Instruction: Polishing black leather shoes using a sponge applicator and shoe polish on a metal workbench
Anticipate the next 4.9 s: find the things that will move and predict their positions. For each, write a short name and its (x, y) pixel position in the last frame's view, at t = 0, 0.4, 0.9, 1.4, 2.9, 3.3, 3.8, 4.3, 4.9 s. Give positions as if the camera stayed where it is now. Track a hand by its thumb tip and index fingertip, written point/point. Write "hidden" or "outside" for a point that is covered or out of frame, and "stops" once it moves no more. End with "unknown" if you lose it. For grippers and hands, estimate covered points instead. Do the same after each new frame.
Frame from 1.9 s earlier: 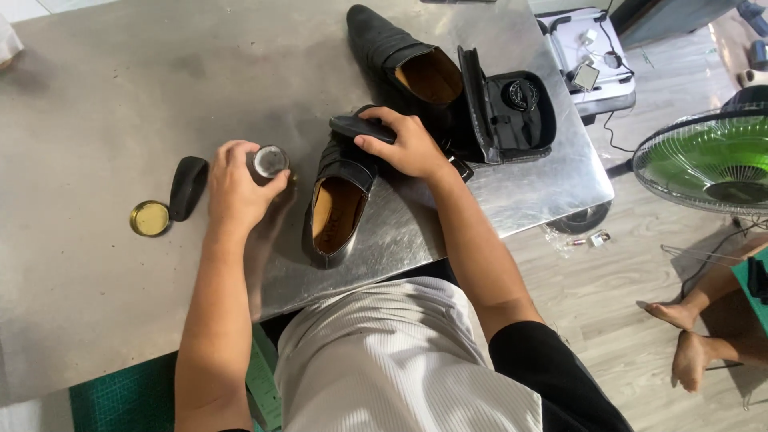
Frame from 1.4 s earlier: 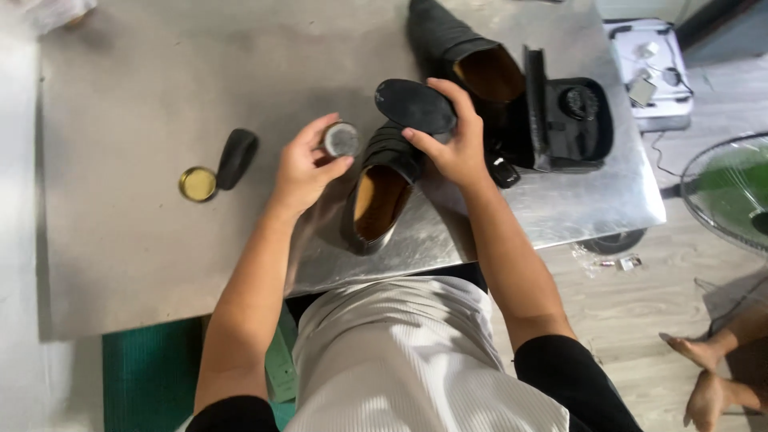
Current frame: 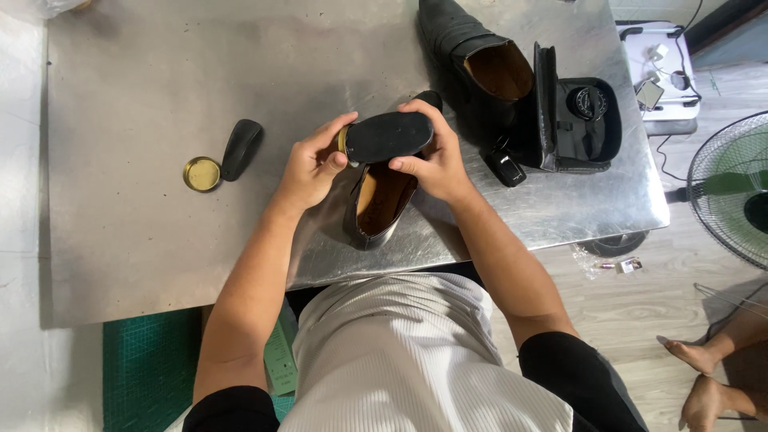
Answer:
black oval shoe brush: (389, 137) (389, 137) (458, 110) (433, 113) (429, 114) (426, 134) (432, 131) stops
left hand: (347, 160)/(355, 115) (354, 159)/(358, 118) (350, 149)/(321, 125) (344, 161)/(335, 113) (344, 161)/(344, 119) (345, 162)/(341, 122) (346, 162)/(344, 123) (351, 150)/(342, 117) (336, 131)/(340, 128)
right hand: (385, 164)/(402, 106) (377, 166)/(396, 109) (459, 116)/(453, 91) (409, 130)/(431, 91) (429, 136)/(435, 105) (422, 157)/(419, 122) (426, 154)/(427, 117) stops

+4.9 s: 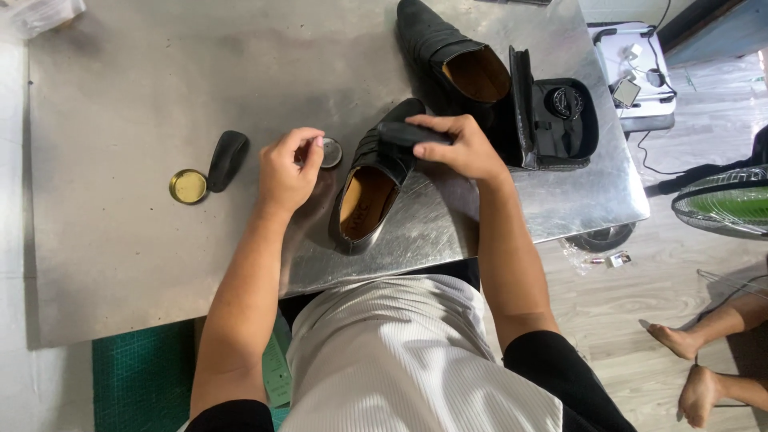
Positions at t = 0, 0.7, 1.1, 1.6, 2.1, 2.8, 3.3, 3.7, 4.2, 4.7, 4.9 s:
black oval shoe brush: (413, 134) (417, 121) (412, 143) (415, 137) (422, 125) (418, 126) (416, 128) (423, 105) (383, 157) (415, 119) (377, 158)
black leather shoe: (377, 172) (376, 178) (375, 174) (375, 173) (375, 176) (375, 177) (372, 178) (369, 164) (351, 108) (366, 111) (325, 108)
left hand: (319, 139)/(323, 136) (355, 182)/(334, 174) (350, 177)/(325, 190) (351, 180)/(325, 188) (351, 182)/(324, 189) (351, 178)/(324, 188) (351, 182)/(324, 188) (338, 167)/(312, 181) (320, 150)/(315, 142) (345, 167)/(326, 113) (321, 154)/(288, 104)
right hand: (411, 153)/(409, 122) (412, 139)/(418, 102) (416, 163)/(408, 127) (413, 159)/(411, 121) (417, 149)/(423, 112) (413, 144)/(420, 110) (412, 152)/(415, 113) (420, 117)/(439, 83) (381, 188)/(390, 159) (397, 150)/(401, 129) (376, 188)/(373, 159)

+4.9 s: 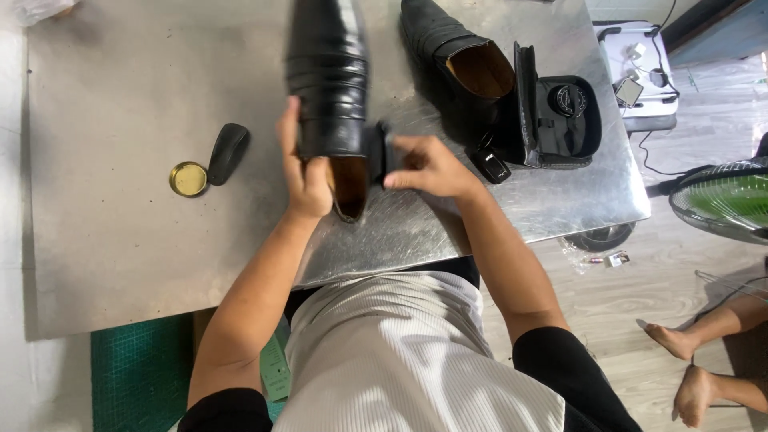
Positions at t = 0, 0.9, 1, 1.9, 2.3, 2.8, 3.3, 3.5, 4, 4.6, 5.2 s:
black oval shoe brush: (379, 154) (383, 153) (412, 121) (394, 151) (373, 177) (409, 124) (430, 114) (410, 117) (378, 137) (367, 134) (414, 94)
black leather shoe: (329, 102) (336, 102) (362, 111) (355, 121) (341, 122) (340, 119) (320, 111) (332, 120) (319, 132) (313, 132) (330, 139)
left hand: (324, 148)/(291, 97) (329, 154)/(302, 98) (343, 164)/(327, 104) (330, 133)/(345, 132) (323, 126)/(332, 142) (320, 132)/(346, 127) (328, 131)/(374, 130) (302, 166)/(364, 162) (356, 178)/(360, 188) (357, 185)/(359, 198) (355, 190)/(360, 204)
right hand: (378, 184)/(375, 154) (382, 181)/(377, 150) (397, 152)/(398, 122) (381, 179)/(400, 120) (368, 206)/(375, 148) (409, 149)/(424, 95) (433, 138)/(441, 93) (404, 145)/(430, 89) (372, 165)/(389, 102) (377, 154)/(380, 114) (406, 120)/(418, 79)

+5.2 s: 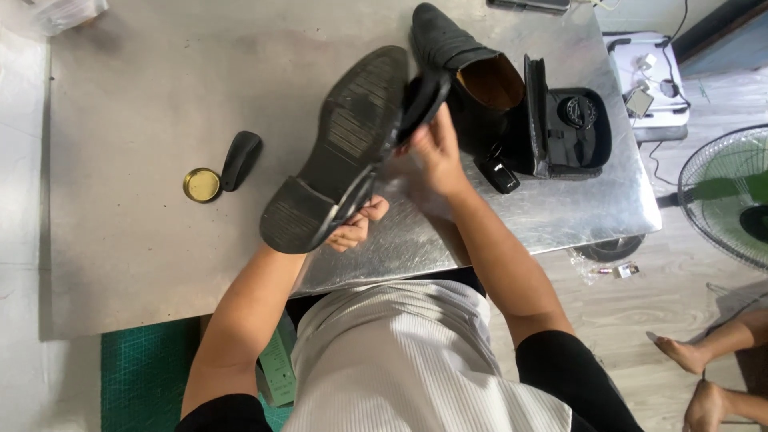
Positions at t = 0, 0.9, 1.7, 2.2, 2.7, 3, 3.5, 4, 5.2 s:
black oval shoe brush: (424, 106) (403, 130) (372, 168) (382, 148) (401, 128) (414, 119) (412, 124) (372, 178) (361, 193)
black leather shoe: (341, 150) (330, 153) (324, 143) (316, 140) (327, 130) (336, 126) (323, 123) (345, 126) (331, 129)
left hand: (365, 199)/(369, 214) (351, 208)/(359, 214) (340, 214)/(345, 221) (346, 205)/(350, 211) (356, 166)/(366, 177) (336, 140)/(369, 150) (294, 142)/(351, 132) (333, 154)/(349, 136) (324, 151)/(360, 156)
right hand: (415, 131)/(428, 90) (392, 160)/(406, 109) (360, 197)/(375, 137) (368, 176)/(387, 118) (403, 152)/(413, 108) (416, 140)/(423, 100) (417, 147)/(422, 104) (367, 209)/(373, 143) (356, 223)/(361, 163)

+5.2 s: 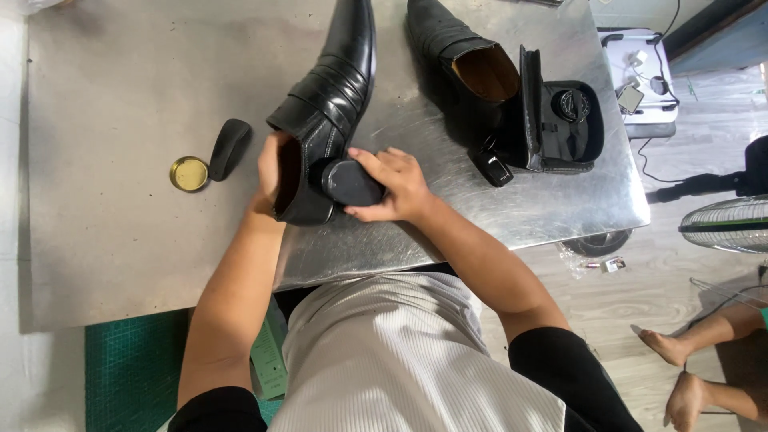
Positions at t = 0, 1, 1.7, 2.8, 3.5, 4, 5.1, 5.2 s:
black oval shoe brush: (353, 182) (440, 91) (422, 89) (428, 87) (372, 137) (372, 143) (400, 124) (441, 89)
black leather shoe: (323, 116) (364, 139) (358, 126) (367, 129) (328, 103) (326, 104) (350, 111) (374, 126)
left hand: (315, 138)/(352, 145) (338, 180)/(337, 106) (340, 167)/(332, 99) (343, 162)/(336, 101) (304, 121)/(317, 86) (323, 151)/(275, 85) (343, 170)/(313, 94) (347, 177)/(331, 105)
right hand: (348, 213)/(353, 151) (435, 113)/(469, 81) (418, 114)/(445, 75) (422, 107)/(449, 65) (368, 160)/(383, 112) (358, 176)/(358, 133) (389, 138)/(385, 113) (443, 111)/(434, 91)

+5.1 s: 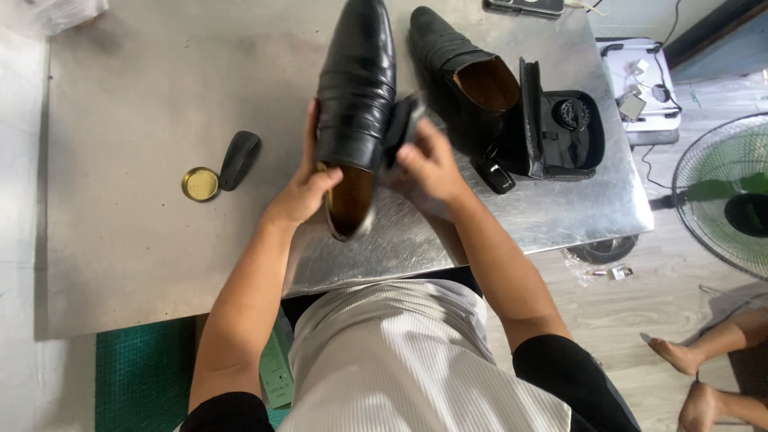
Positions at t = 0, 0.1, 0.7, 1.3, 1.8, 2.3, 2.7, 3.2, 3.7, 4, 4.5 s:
black oval shoe brush: (403, 132) (443, 99) (392, 146) (390, 160) (377, 163) (431, 118) (441, 98) (429, 114) (409, 132) (414, 118) (431, 110)
black leather shoe: (355, 120) (378, 135) (346, 138) (342, 144) (330, 134) (368, 154) (377, 154) (374, 159) (372, 157) (356, 123) (377, 124)
left hand: (348, 177)/(320, 105) (352, 184)/(336, 115) (302, 131)/(340, 133) (310, 141)/(325, 148) (293, 133)/(308, 152) (344, 185)/(346, 121) (351, 186)/(351, 122) (353, 190)/(358, 124) (356, 182)/(353, 120) (333, 167)/(311, 100) (359, 179)/(327, 111)
right hand: (393, 146)/(388, 122) (445, 119)/(436, 100) (382, 178)/(403, 115) (374, 187)/(398, 137) (370, 188)/(385, 132) (416, 145)/(457, 104) (428, 113)/(465, 79) (424, 127)/(441, 97) (404, 161)/(414, 114) (416, 144)/(425, 101) (421, 132)/(424, 101)

